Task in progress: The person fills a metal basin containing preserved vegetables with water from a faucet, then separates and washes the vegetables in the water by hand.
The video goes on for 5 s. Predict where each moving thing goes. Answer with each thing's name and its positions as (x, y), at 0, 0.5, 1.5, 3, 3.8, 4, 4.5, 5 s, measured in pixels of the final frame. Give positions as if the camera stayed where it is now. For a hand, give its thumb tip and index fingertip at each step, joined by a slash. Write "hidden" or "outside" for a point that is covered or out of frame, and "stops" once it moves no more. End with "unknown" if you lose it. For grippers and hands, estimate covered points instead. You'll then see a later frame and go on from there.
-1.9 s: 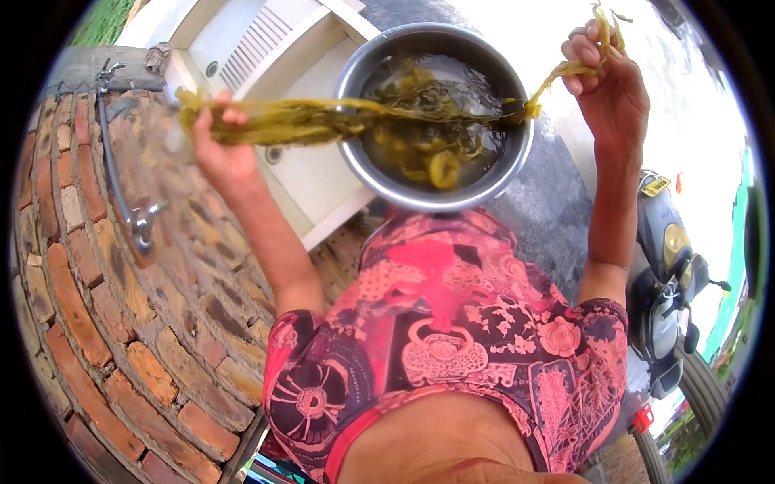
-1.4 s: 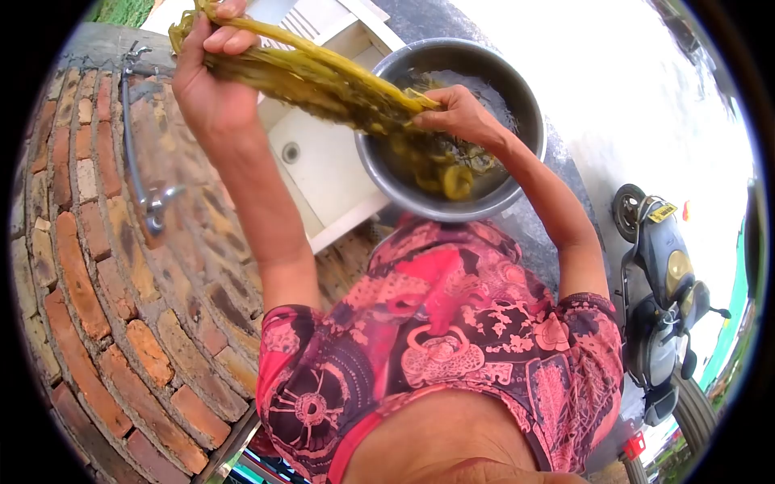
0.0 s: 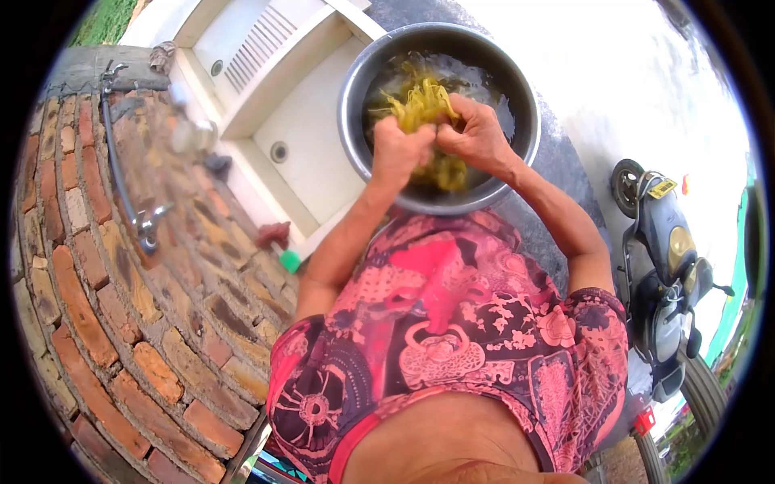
bunch of yellow-green preserved vegetables: (421, 106) (419, 116) (325, 137) (397, 135) (400, 135) (387, 158) (375, 164) (372, 122)
left hand: (431, 125)/(432, 126) (363, 109)/(369, 106) (279, 144)/(278, 143) (371, 126)/(378, 120) (348, 141)/(358, 122) (322, 156)/(330, 137) (336, 178)/(338, 175) (377, 117)/(377, 112)
right hand: (442, 129)/(451, 125) (517, 94)/(508, 90) (674, 120)/(670, 113) (415, 157)/(398, 146) (479, 60)/(468, 71) (471, 120)/(477, 126) (412, 122)/(415, 116) (388, 133)/(392, 133)

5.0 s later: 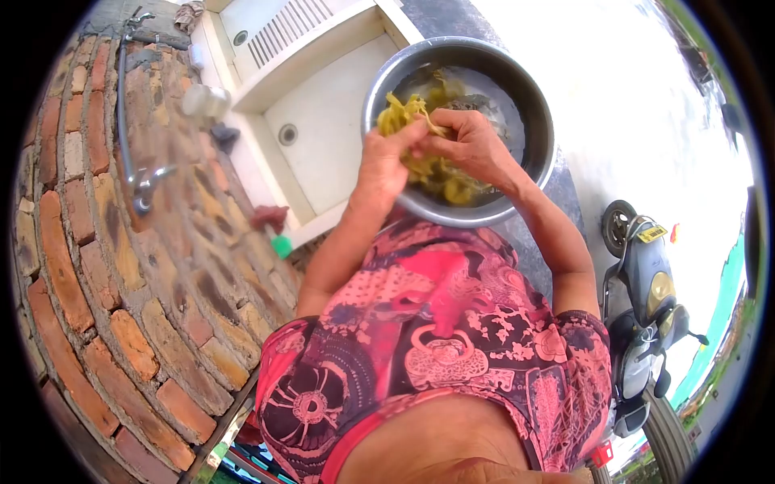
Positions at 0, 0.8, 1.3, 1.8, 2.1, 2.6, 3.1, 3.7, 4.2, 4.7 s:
bunch of yellow-green preserved vegetables: (409, 123) (367, 122) (355, 122) (440, 109) (473, 110) (427, 140) (455, 147) (474, 170) (392, 146) (417, 127)
left hand: (414, 120)/(413, 115) (213, 102)/(228, 105) (223, 93)/(235, 94) (418, 32)/(421, 32) (463, 99)/(451, 98) (412, 91)/(411, 88) (437, 124)/(435, 130) (464, 153)/(468, 154) (315, 114)/(316, 107) (394, 100)/(399, 77)
right hand: (425, 138)/(426, 138) (705, 169)/(700, 156) unknown

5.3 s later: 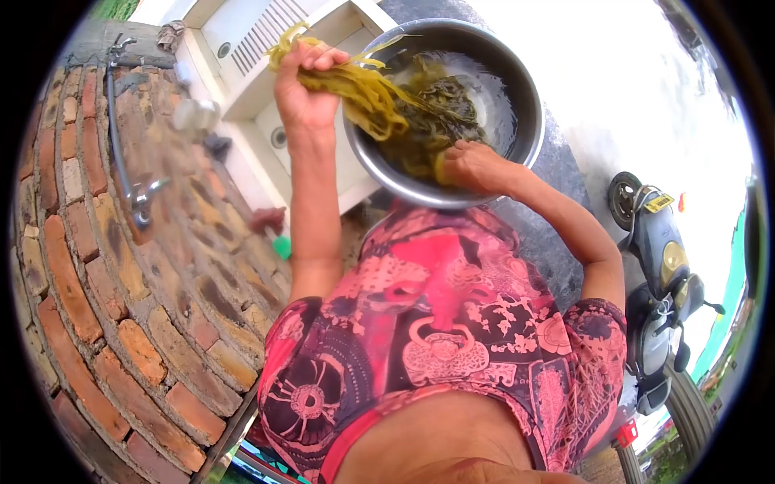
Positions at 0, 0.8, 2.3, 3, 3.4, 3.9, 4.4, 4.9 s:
bunch of yellow-green preserved vegetables: (363, 94) (421, 108) (427, 107) (351, 117) (362, 104) (406, 96) (416, 103) (368, 115)
left hand: (298, 46)/(297, 58) (418, 95)/(421, 99) (446, 128)/(443, 125) (242, 109)/(242, 105) (330, 72)/(334, 66) (422, 103)/(423, 98) (433, 116)/(436, 108) (305, 90)/(304, 82)
right hand: (451, 174)/(455, 171) (468, 95)/(470, 102) (458, 118)/(463, 117) (667, 129)/(666, 121) (601, 75)/(584, 69) (435, 107)/(437, 111) (439, 125)/(448, 121) (573, 91)/(566, 84)

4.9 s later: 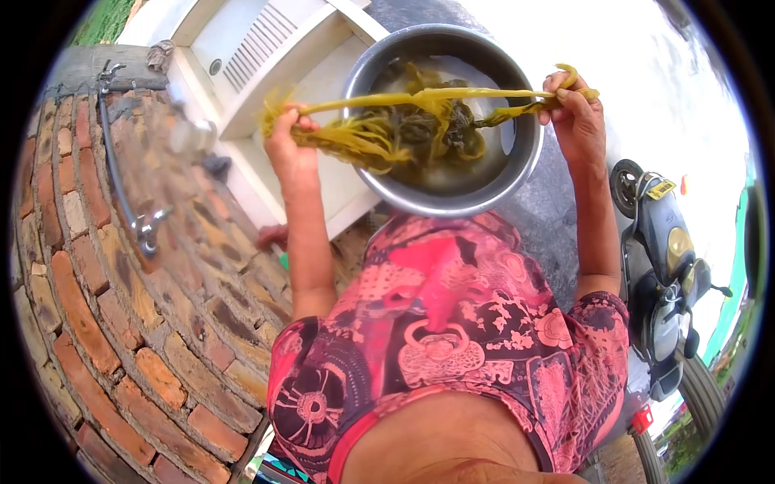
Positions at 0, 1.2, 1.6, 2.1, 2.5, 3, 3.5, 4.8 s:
bunch of yellow-green preserved vegetables: (357, 136) (329, 129) (370, 112) (378, 113) (388, 111) (393, 119) (403, 123) (374, 131)
left hand: (294, 112)/(292, 105) (286, 100)/(289, 87) (382, 115)/(382, 106) (398, 123)/(401, 113) (407, 120)/(408, 113) (414, 132)/(415, 126) (427, 139)/(429, 131) (312, 111)/(319, 94)
right hand: (559, 91)/(551, 86) (700, 99)/(691, 79) (408, 111)/(406, 113) (411, 119)/(416, 125) (420, 112)/(426, 117) (428, 132)/(432, 135) (437, 145)/(436, 138) (531, 81)/(521, 71)

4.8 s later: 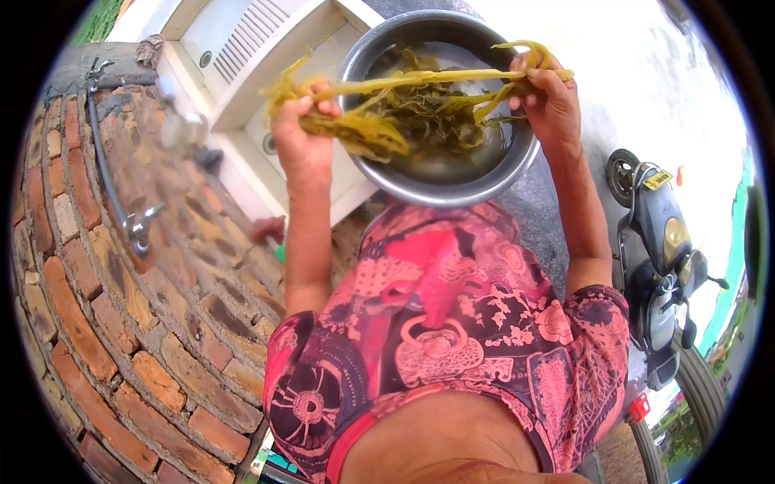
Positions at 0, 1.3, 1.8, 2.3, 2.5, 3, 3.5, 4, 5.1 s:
bunch of yellow-green preserved vegetables: (369, 121) (325, 129) (376, 90) (300, 91) (292, 72) (390, 98) (402, 90) (414, 96) (392, 99)
left hand: (303, 101)/(311, 83) (215, 149)/(216, 148) (337, 51)/(364, 40) (161, 75)/(176, 41) (110, 81)/(116, 73) (392, 66)/(396, 74) (435, 103)/(429, 91) (438, 117)/(433, 106) (407, 107)/(408, 93)

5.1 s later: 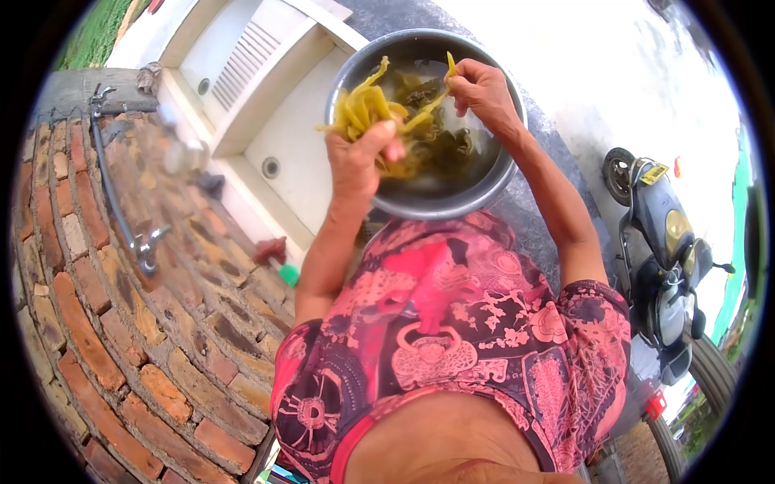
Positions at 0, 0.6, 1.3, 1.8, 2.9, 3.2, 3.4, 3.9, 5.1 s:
bunch of yellow-green preserved vegetables: (375, 119) (324, 149) (315, 149) (367, 127) (384, 124) (386, 124) (388, 122) (333, 152) (356, 123)
left hand: (386, 126)/(388, 112) (222, 158)/(225, 155) (254, 135)/(251, 127) (382, 130)/(387, 121) (397, 136)/(402, 132) (401, 137)/(405, 128) (402, 138)/(407, 131) (260, 149)/(262, 140) (367, 128)/(371, 104)
right hand: (454, 81)/(454, 87) (646, 90)/(643, 81) (572, 65)/(567, 60) (397, 129)/(405, 135) (412, 139)/(419, 134) (413, 138)/(424, 132) (409, 138)/(423, 132) (570, 84)/(567, 79) (367, 76)/(372, 79)

